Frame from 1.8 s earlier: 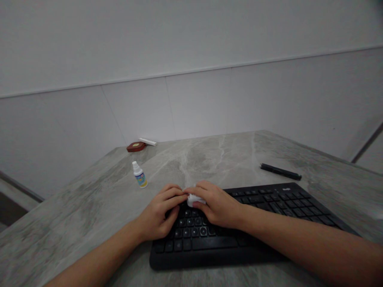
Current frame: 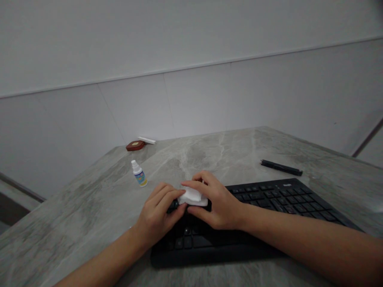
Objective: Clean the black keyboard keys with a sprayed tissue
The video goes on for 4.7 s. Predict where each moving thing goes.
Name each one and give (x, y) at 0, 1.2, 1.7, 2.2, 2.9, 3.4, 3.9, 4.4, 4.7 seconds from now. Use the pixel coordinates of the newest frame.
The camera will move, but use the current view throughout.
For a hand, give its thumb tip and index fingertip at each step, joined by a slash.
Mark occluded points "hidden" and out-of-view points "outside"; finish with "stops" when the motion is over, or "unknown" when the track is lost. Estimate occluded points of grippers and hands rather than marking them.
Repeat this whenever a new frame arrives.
crumpled white tissue: (192, 197) (191, 199) (195, 210) (189, 200) (187, 211) (186, 202) (191, 201) (195, 201) (195, 200)
left hand: (183, 201)/(186, 195) (182, 200)/(187, 198) (179, 212)/(188, 206) (177, 199)/(187, 195) (178, 210)/(185, 221) (186, 204)/(184, 215) (185, 202)/(181, 217) (171, 188)/(172, 195) (171, 188)/(172, 195)
right hand: (190, 210)/(182, 185) (191, 201)/(189, 199) (189, 223)/(180, 189) (189, 204)/(180, 196) (191, 211)/(191, 213) (194, 204)/(187, 206) (190, 202)/(192, 206) (195, 201)/(192, 201) (194, 202)/(191, 201)

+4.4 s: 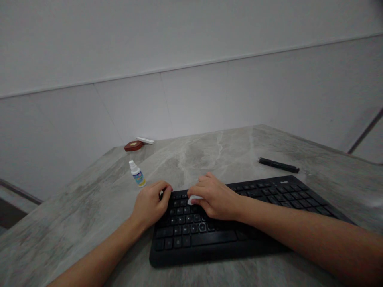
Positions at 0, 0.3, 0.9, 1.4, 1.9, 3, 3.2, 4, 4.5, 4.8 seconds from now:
crumpled white tissue: (194, 199) (193, 199) (203, 191) (201, 195) stops
left hand: (170, 187)/(170, 194) (170, 187)/(171, 194) (179, 223)/(195, 209) (180, 219)/(195, 211) stops
right hand: (194, 200)/(190, 199) (193, 201)/(189, 200) (199, 192)/(196, 194) (197, 197)/(195, 200) (195, 198)/(193, 199) (199, 199)/(196, 197) (199, 200)/(196, 199) (196, 201)/(194, 200) (197, 199)/(197, 200) (197, 199)/(199, 199)

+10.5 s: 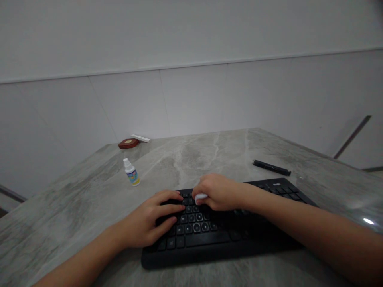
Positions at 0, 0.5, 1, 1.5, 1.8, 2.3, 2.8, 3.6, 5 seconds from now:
crumpled white tissue: (200, 197) (199, 196) (198, 195) (202, 189) (209, 190) (207, 196) (206, 195) (205, 196) (202, 195)
right hand: (200, 203)/(199, 206) (198, 200)/(196, 201) (197, 198)/(196, 194) (200, 195)/(198, 190) (209, 196)/(206, 189) (206, 200)/(205, 194) (207, 199)/(206, 195) (207, 196)/(206, 193) (206, 196)/(204, 194)

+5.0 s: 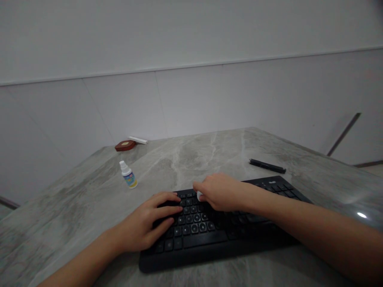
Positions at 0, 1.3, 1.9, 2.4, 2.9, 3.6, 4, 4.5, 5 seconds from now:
crumpled white tissue: (199, 195) (207, 193) (213, 199) (211, 196) (211, 198) (211, 197) (211, 195) (214, 198) (211, 195)
left hand: (169, 219)/(185, 212) (168, 219)/(185, 212) (197, 225)/(207, 213) (200, 213)/(208, 209) (201, 211)/(208, 209) stops
right hand: (202, 197)/(201, 195) (209, 196)/(208, 193) (213, 198)/(212, 201) (211, 196)/(210, 197) (211, 199)/(209, 200) (211, 199)/(209, 200) (212, 196)/(211, 196) (212, 201)/(210, 201) (211, 196)/(211, 195)

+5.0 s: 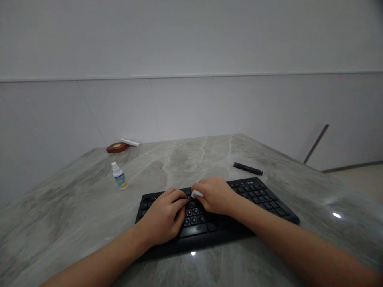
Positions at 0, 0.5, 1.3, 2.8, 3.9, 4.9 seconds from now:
crumpled white tissue: (197, 194) (208, 184) (204, 195) (196, 192) (206, 193) (205, 192)
left hand: (185, 207)/(193, 205) (188, 213)/(196, 200) (190, 213)/(198, 201) (188, 212)/(198, 203) stops
right hand: (197, 195)/(197, 194) (205, 185)/(205, 186) (201, 198)/(200, 198) (197, 192)/(193, 192) (207, 195)/(205, 197) (206, 194)/(202, 194)

